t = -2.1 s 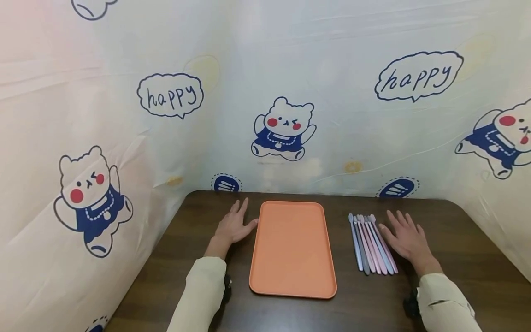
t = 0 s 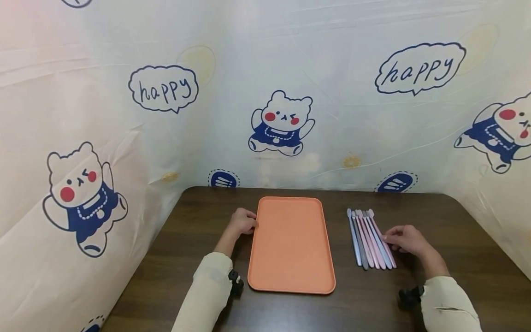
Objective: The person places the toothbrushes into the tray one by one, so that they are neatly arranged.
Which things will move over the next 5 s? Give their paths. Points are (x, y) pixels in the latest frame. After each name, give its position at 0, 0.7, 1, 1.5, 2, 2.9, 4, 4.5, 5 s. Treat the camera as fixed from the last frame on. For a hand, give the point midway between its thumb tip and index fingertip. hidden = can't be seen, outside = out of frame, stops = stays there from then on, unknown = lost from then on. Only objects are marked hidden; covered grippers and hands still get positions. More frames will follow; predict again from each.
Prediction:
pink toothbrush: (382, 239) (382, 239) (382, 239) (383, 240) (385, 239) (384, 239) (384, 238) (385, 237) (376, 228)
right hand: (378, 238) (377, 242) (376, 241) (378, 242) (377, 240) (376, 240) (377, 238) (379, 237) (369, 229)

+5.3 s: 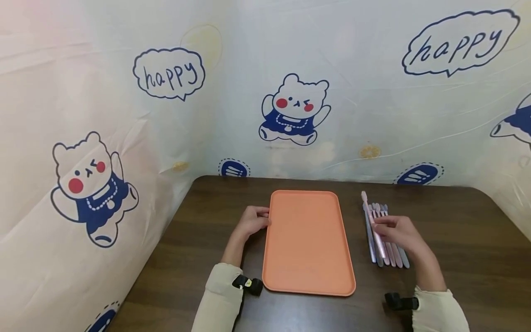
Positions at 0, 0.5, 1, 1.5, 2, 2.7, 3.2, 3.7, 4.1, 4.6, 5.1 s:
pink toothbrush: (373, 224) (358, 224) (349, 224) (338, 224) (324, 225) (303, 226) (299, 228) (295, 229) stops
right hand: (369, 225) (351, 225) (341, 225) (331, 224) (317, 225) (296, 228) (291, 228) (287, 231) (288, 230) (297, 226) (310, 224)

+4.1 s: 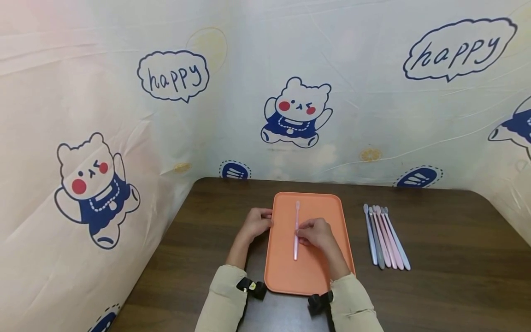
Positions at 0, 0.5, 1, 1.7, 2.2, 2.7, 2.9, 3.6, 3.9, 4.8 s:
right hand: (290, 232) (299, 228) (312, 226) (317, 226) (327, 225) (341, 226) (346, 225) (379, 226) (394, 230) (396, 241)

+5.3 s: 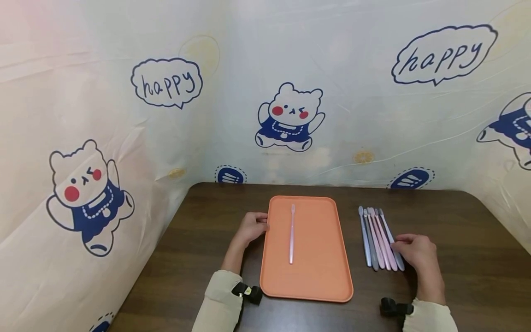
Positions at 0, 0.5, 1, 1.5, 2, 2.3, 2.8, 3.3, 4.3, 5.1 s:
light blue toothbrush: (392, 240) (393, 240) (395, 240) (395, 240) (395, 239) (394, 237) (388, 232) (364, 229) (346, 229) (330, 228)
right hand: (388, 244) (389, 245) (389, 245) (388, 244) (388, 243) (388, 240) (381, 235) (358, 233) (340, 233) (323, 231)

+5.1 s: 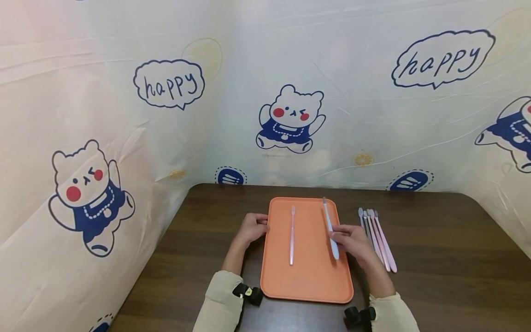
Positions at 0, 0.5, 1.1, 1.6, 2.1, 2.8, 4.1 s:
light blue toothbrush: (330, 229) (319, 230) (314, 232) (311, 234) (304, 234) (302, 234) (300, 237)
right hand: (323, 232) (313, 233) (307, 235) (303, 237) (297, 237) (296, 238) (293, 240)

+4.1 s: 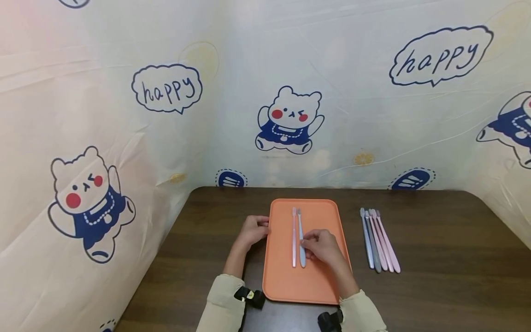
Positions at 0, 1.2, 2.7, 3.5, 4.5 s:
right hand: (294, 242) (304, 234) (323, 232) (349, 229) (388, 236)

